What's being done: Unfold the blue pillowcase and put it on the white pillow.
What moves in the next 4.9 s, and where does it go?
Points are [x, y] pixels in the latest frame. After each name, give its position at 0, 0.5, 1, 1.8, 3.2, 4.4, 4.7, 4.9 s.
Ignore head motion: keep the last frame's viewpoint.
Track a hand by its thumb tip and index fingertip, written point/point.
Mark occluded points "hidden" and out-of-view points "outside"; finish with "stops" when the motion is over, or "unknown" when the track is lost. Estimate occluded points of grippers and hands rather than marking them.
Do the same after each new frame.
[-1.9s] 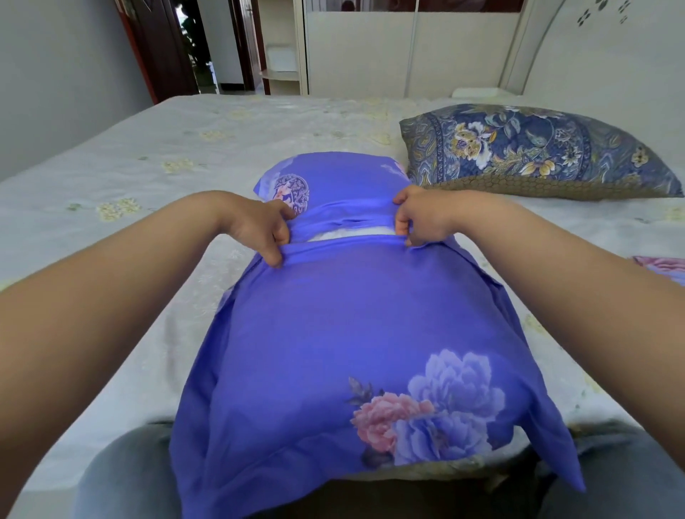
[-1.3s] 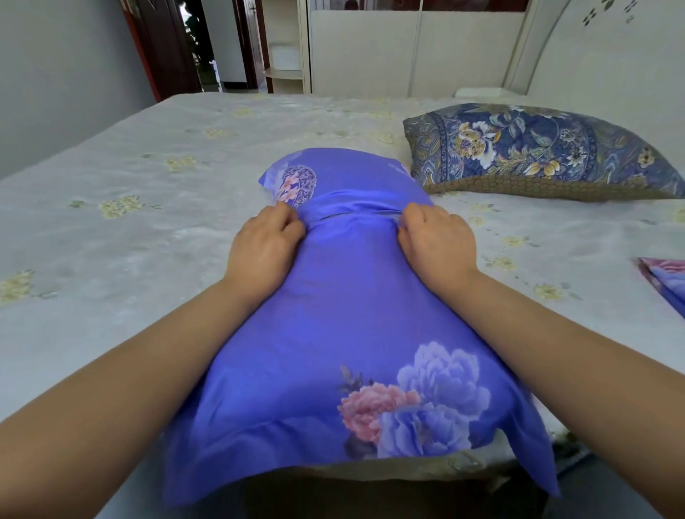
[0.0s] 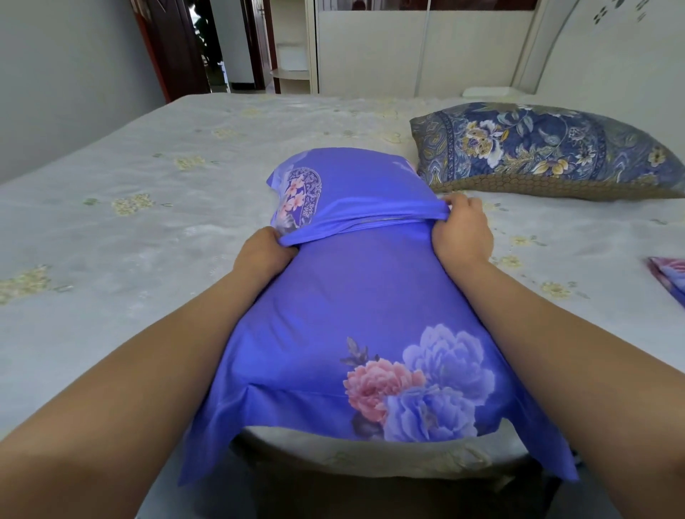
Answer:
white pillow in blue floral pillowcase: [366, 294] [363, 302] [373, 310] [376, 317] [291, 95] [252, 223] [82, 170] [28, 198]
left hand: [294, 247]/[285, 245] [324, 228]/[317, 228] [257, 266]/[257, 253] [323, 229]/[338, 192] [312, 192]/[317, 190] [205, 236]/[196, 242] [61, 200]/[31, 218] [75, 246]/[37, 260]
right hand: [445, 219]/[445, 202] [430, 221]/[425, 210] [481, 274]/[479, 281] [464, 242]/[455, 211] [379, 250]/[377, 240] [326, 241]/[332, 230] [214, 175]/[225, 126] [193, 223]/[197, 182]

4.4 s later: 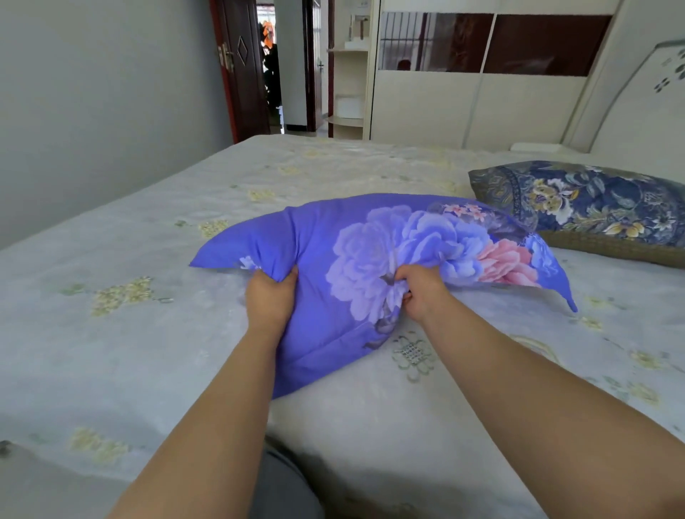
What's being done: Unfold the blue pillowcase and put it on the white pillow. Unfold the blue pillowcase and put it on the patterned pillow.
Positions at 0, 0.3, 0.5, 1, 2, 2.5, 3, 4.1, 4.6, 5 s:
white pillow in blue floral pillowcase: [359, 262] [242, 208] [183, 225] [232, 234] stops
blue floral pillowcase: hidden hidden hidden hidden outside [578, 336] [573, 345] [536, 356] [529, 421] [513, 408]
left hand: [293, 267]/[280, 271] [189, 226]/[158, 238] [183, 264]/[149, 273] [359, 288]/[356, 271] [550, 336]/[546, 329] [436, 305]/[456, 288] [491, 329]/[485, 340] [433, 337]/[438, 349] [503, 412]/[491, 375] [603, 464]/[568, 420]
right hand: [396, 282]/[402, 271] [308, 213]/[320, 171] [284, 254]/[289, 217] [378, 290]/[367, 276] outside [545, 336]/[524, 316] [587, 317]/[583, 325] [515, 304]/[507, 298] [520, 382]/[523, 367] [596, 389]/[582, 386]

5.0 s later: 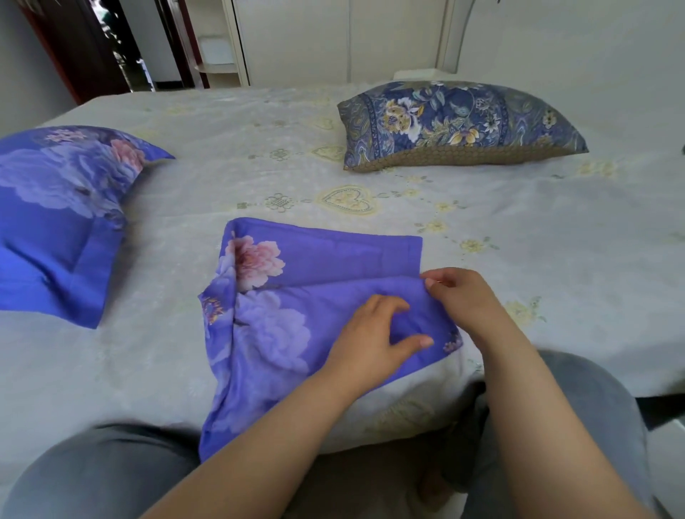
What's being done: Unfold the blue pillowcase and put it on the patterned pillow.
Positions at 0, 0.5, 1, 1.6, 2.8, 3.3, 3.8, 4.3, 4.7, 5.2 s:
blue floral pillowcase: [310, 316] [298, 313] [316, 316] [293, 343] [272, 309] [318, 322] [343, 305] [387, 249] [275, 205] [173, 147]
left hand: [428, 338]/[406, 312] [396, 308]/[392, 316] [105, 264]/[100, 262] [256, 286]/[219, 268] [247, 306]/[235, 307] [340, 261]/[333, 264] [263, 183]/[269, 179] [162, 125]/[138, 153] [83, 136]/[89, 129] outside
right hand: [428, 280]/[419, 280] [405, 283]/[396, 275] [498, 253]/[487, 240] [395, 288]/[415, 289] [364, 325]/[351, 283] [373, 255]/[371, 280] [371, 242]/[374, 243] [479, 213]/[484, 195] [359, 176]/[374, 186] [282, 96]/[286, 82]

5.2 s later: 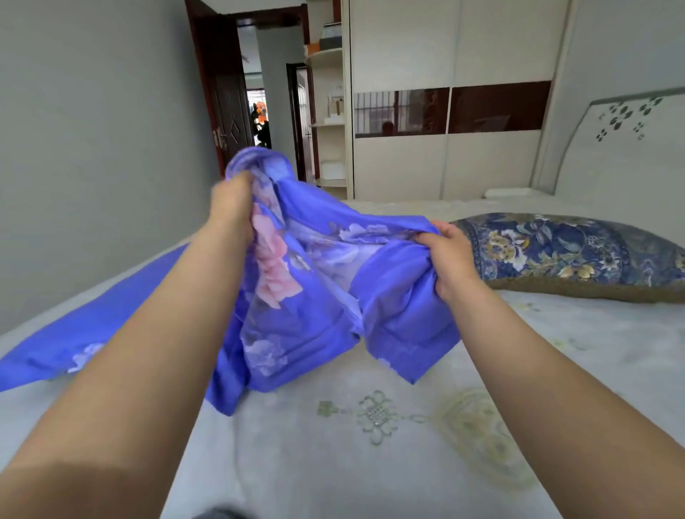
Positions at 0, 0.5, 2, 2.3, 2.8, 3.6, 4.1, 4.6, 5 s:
blue floral pillowcase: [326, 278] [388, 356] [337, 348] stops
dark blue and gold patterned pillow: [567, 257] [567, 257] [559, 262] [555, 275] [550, 300] [639, 422] [624, 449] [645, 476] [663, 463]
left hand: [257, 185]/[261, 182] [341, 320]/[340, 318] [461, 292]/[461, 293] [480, 279]/[478, 289] [484, 364]/[454, 296] [487, 452]/[495, 357] [449, 430]/[477, 384] [466, 401]/[499, 378] [490, 405]/[521, 325]
right hand: [411, 243]/[415, 232] [398, 357]/[399, 348] [484, 334]/[504, 314] [517, 332]/[561, 289] [527, 322]/[512, 278] [508, 408]/[538, 404] [513, 308]/[533, 280] [518, 343]/[521, 349] [494, 350]/[505, 352]

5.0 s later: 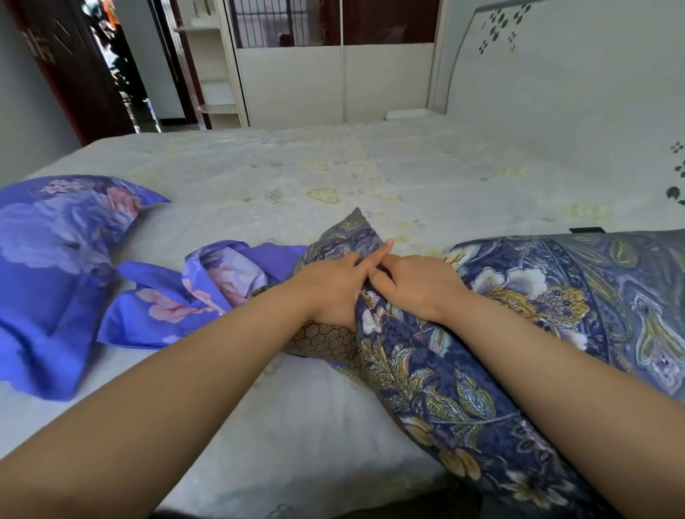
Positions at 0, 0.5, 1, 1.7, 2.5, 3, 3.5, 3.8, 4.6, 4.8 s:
blue floral pillowcase: [198, 291] [198, 291] [198, 291] [244, 311] [189, 343] [177, 348] [184, 372] [176, 359] [205, 258] [216, 242]
dark blue and gold patterned pillow: [503, 337] [509, 340] [493, 329] [462, 292] [442, 315] [451, 317] [451, 320] [451, 316] [473, 318] [471, 316]
left hand: [366, 322]/[390, 239] [360, 331]/[354, 291] [280, 236]/[283, 234] [223, 278]/[222, 286] [200, 263]/[191, 266] [230, 203]/[235, 205] [242, 241]/[245, 235] [227, 221]/[230, 222] [331, 229]/[329, 235] [313, 241]/[307, 233]
right hand: [366, 268]/[381, 268] [357, 338]/[383, 252] [366, 299]/[396, 281] [373, 238]/[399, 220] [328, 316]/[323, 291] [316, 344]/[304, 330] [310, 327]/[290, 231] [280, 343]/[224, 283] [275, 318]/[281, 298] [279, 315]/[281, 288]

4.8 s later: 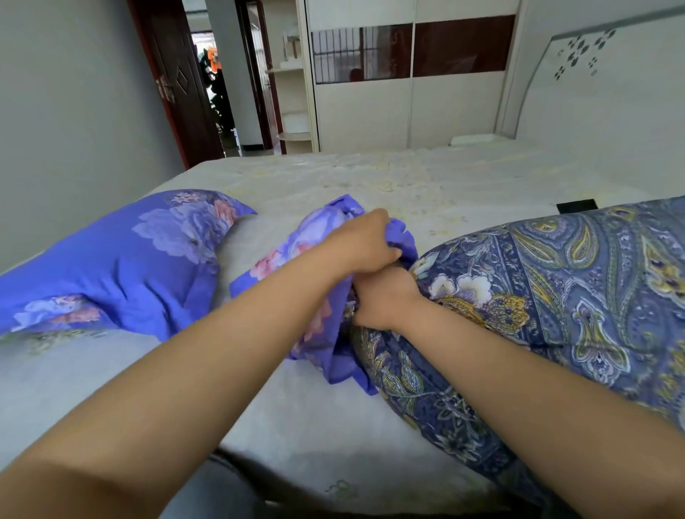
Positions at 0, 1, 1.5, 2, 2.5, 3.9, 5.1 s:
blue floral pillowcase: [316, 241] [321, 282] [328, 278] [344, 278] [368, 225] [332, 243] [348, 236]
dark blue and gold patterned pillow: [535, 326] [530, 337] [526, 330] [531, 335] [522, 334] [483, 332] [497, 317]
left hand: [388, 247]/[382, 240] [352, 222]/[352, 220] [350, 227]/[353, 222] [380, 233]/[381, 230] [328, 249]/[325, 257] [305, 309]/[303, 305] [328, 303]/[319, 304]
right hand: [353, 309]/[356, 287] [353, 302]/[343, 250] [351, 303]/[345, 253] [360, 293]/[363, 260] [357, 294]/[387, 245] [355, 326]/[327, 298] [359, 268]/[358, 258]

